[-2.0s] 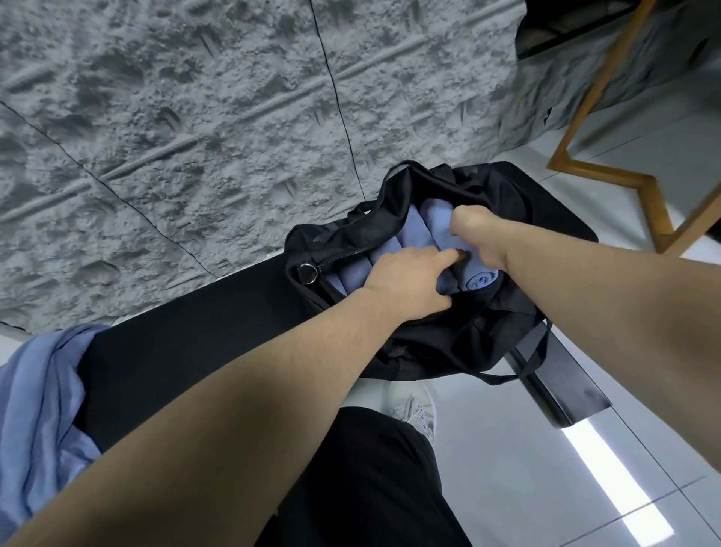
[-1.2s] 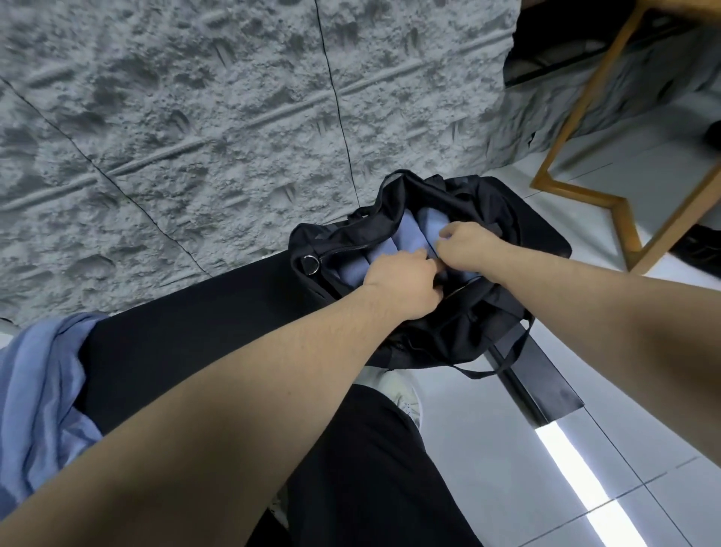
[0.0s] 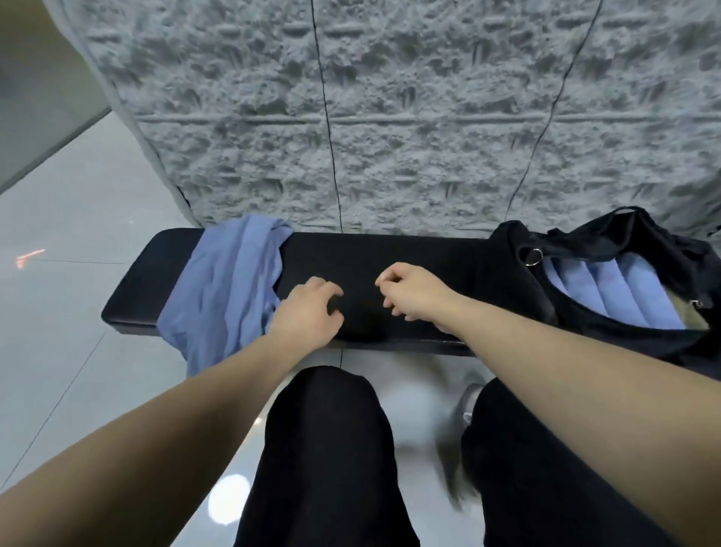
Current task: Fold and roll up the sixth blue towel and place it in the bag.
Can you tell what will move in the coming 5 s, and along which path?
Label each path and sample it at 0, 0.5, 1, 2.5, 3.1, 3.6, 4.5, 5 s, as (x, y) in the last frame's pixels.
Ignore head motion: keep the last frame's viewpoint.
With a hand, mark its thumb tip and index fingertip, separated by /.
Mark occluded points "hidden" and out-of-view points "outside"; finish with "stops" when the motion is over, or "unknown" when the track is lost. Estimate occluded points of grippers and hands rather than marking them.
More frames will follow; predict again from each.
blue towel: (234, 288) (237, 295) (245, 300) (294, 288) (376, 290) (388, 299) (408, 306) (409, 297)
left hand: (336, 310)/(340, 291) (252, 313)/(243, 306) (262, 280)/(257, 287) (341, 254)/(349, 261) (365, 274)/(364, 267) (344, 299)/(342, 303) (375, 299)/(375, 290) (351, 284)/(352, 292)
right hand: (386, 281)/(378, 287) (346, 304)/(337, 311) (343, 299)/(332, 302) (359, 246)/(348, 268) (428, 249)/(420, 239) (427, 290)/(416, 290) (476, 268)/(463, 272) (486, 294)/(469, 284)

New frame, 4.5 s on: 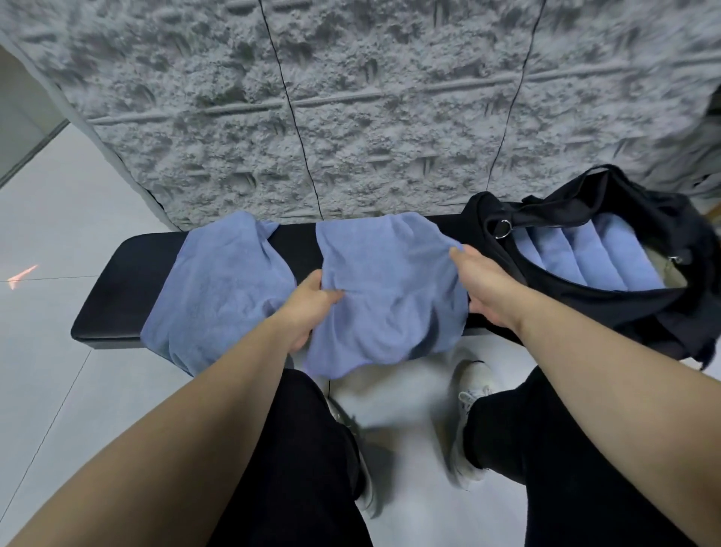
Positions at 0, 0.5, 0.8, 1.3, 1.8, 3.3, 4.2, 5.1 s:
blue towel: (386, 291) (390, 284) (393, 287) (404, 285) stops
left hand: (344, 289)/(344, 280) (318, 276)/(321, 283) (326, 290)/(314, 274) (329, 261)/(326, 263) (348, 340)/(344, 325) (321, 327)/(332, 325) (332, 342)/(343, 333) (347, 332)/(341, 333)
right hand: (444, 246)/(432, 252) (455, 272)/(439, 264) (471, 289)/(474, 283) (463, 280)/(458, 284) (480, 333)/(469, 325) (457, 328)/(468, 335) (471, 327)/(451, 329) (468, 332)/(460, 330)

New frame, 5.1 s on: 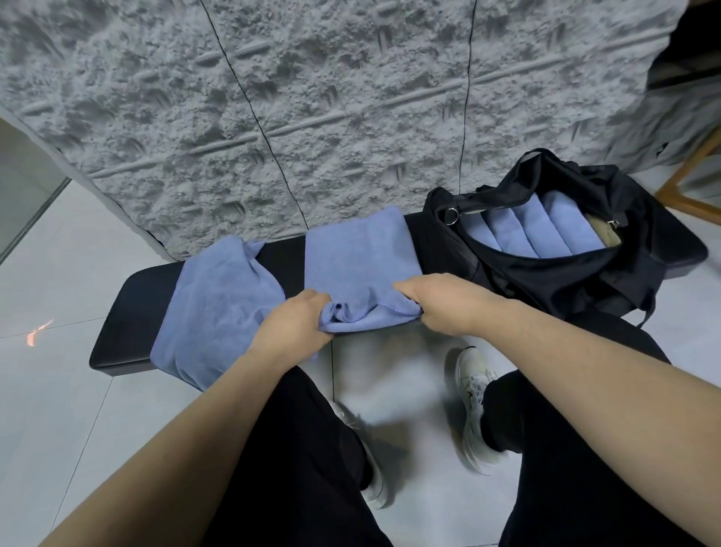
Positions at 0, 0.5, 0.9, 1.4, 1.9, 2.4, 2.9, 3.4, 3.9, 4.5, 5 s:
blue towel: (363, 274) (363, 284) stops
left hand: (325, 324)/(318, 325) (324, 333)/(326, 322) (332, 289)/(327, 302) (310, 276)/(308, 284) (306, 247)/(298, 251) (312, 249)/(307, 249) (316, 226)/(315, 233) (320, 232)/(318, 229) (307, 238)/(308, 236) (334, 235)/(333, 227) (352, 228)/(356, 232)
right hand: (429, 310)/(419, 308) (421, 317)/(413, 306) (388, 282)/(408, 289) (401, 266)/(413, 273) (401, 231)/(400, 235) (400, 219)/(403, 220) (402, 221)/(397, 222) (388, 230)/(388, 234) (381, 233)/(388, 239) (364, 236)/(369, 248) (353, 240)/(351, 247)

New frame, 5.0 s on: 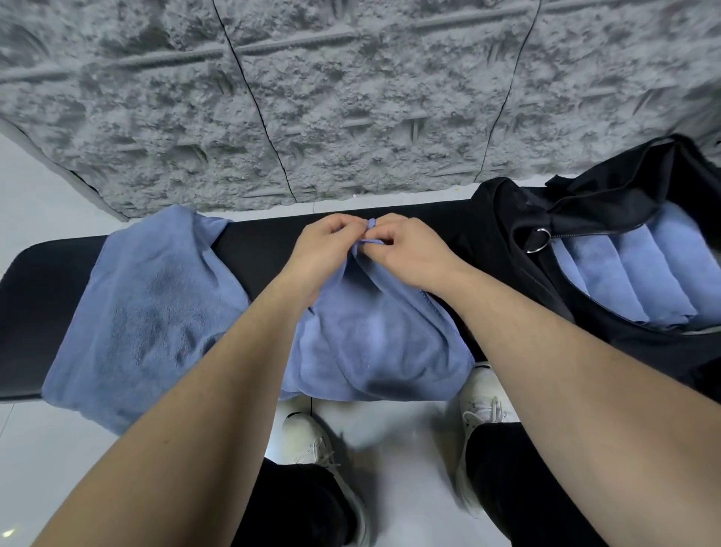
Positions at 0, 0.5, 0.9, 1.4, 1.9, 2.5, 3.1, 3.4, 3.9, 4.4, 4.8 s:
left hand: (364, 225)/(369, 231) (345, 215)/(351, 219) (349, 212)/(358, 206) (373, 213)/(363, 228) (354, 223)/(347, 229) (367, 212)/(356, 236) (355, 210)/(362, 214) (356, 210)/(363, 214) (371, 220)/(380, 222) (327, 208)/(339, 209) (227, 195)/(257, 235)
right hand: (363, 244)/(359, 253) (354, 236)/(345, 229) (362, 238)/(350, 235) (358, 239)/(351, 243) (380, 216)/(371, 215) (371, 227)/(367, 217) (370, 222)/(374, 221) (382, 220)/(366, 210) (374, 223)/(379, 206) (400, 207)/(413, 209) (456, 210)/(455, 216)

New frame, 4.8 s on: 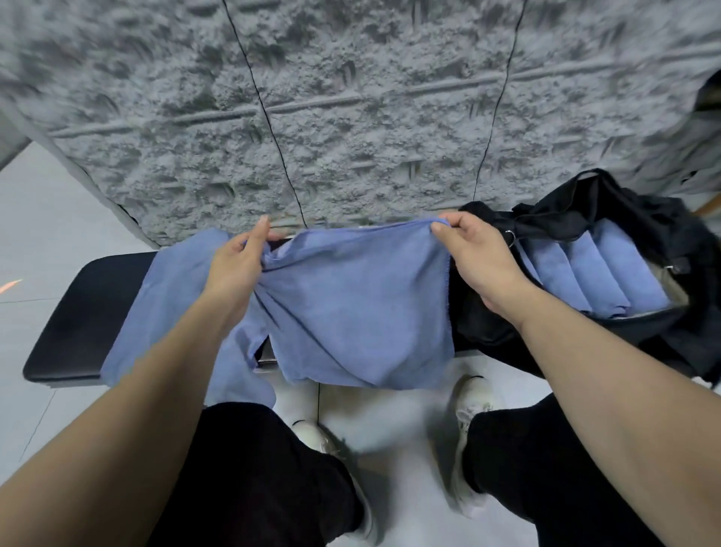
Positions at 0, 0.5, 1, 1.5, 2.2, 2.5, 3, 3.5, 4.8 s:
blue towel: (360, 305) (350, 323) (349, 305) (343, 204) (347, 275) (347, 286) (352, 324) (351, 307) (354, 288)
left hand: (266, 211)/(284, 242) (237, 254)/(244, 261) (221, 239)/(211, 251) (209, 111)/(193, 114) (255, 311)/(243, 318) (252, 330)/(244, 337) (255, 345)/(250, 354) (265, 280)/(256, 288) (382, 245)/(380, 257)
right hand: (431, 222)/(431, 226) (459, 236)/(454, 243) (462, 192)/(461, 202) (473, 72)/(477, 77) (451, 275)/(447, 281) (454, 297)/(452, 302) (454, 337)/(459, 343) (442, 271)/(441, 279) (403, 240)/(403, 248)

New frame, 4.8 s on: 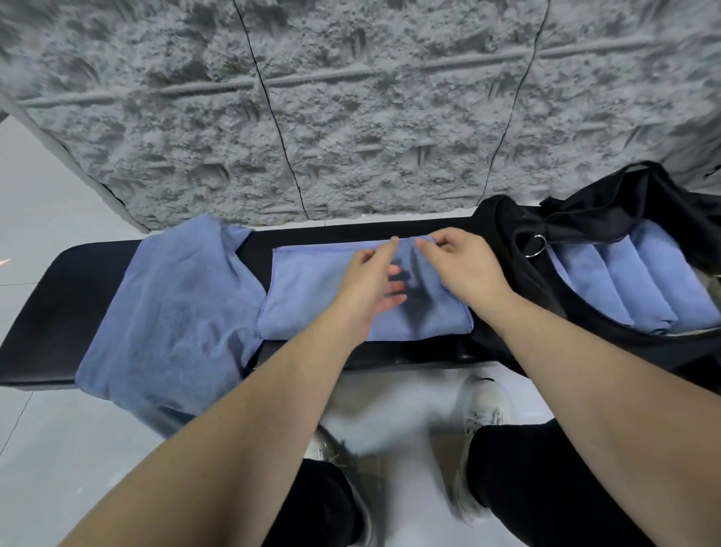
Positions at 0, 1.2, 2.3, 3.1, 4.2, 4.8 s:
left hand: (396, 242)/(394, 256) (385, 258)/(397, 247) (393, 266)/(406, 251) (370, 225)/(373, 220) (295, 239)/(290, 214) (316, 226)/(303, 212)
right hand: (420, 237)/(420, 246) (448, 237)/(434, 227) (444, 238)/(435, 234) (433, 240)/(440, 246) (400, 276)/(409, 269) (398, 259)/(404, 261)

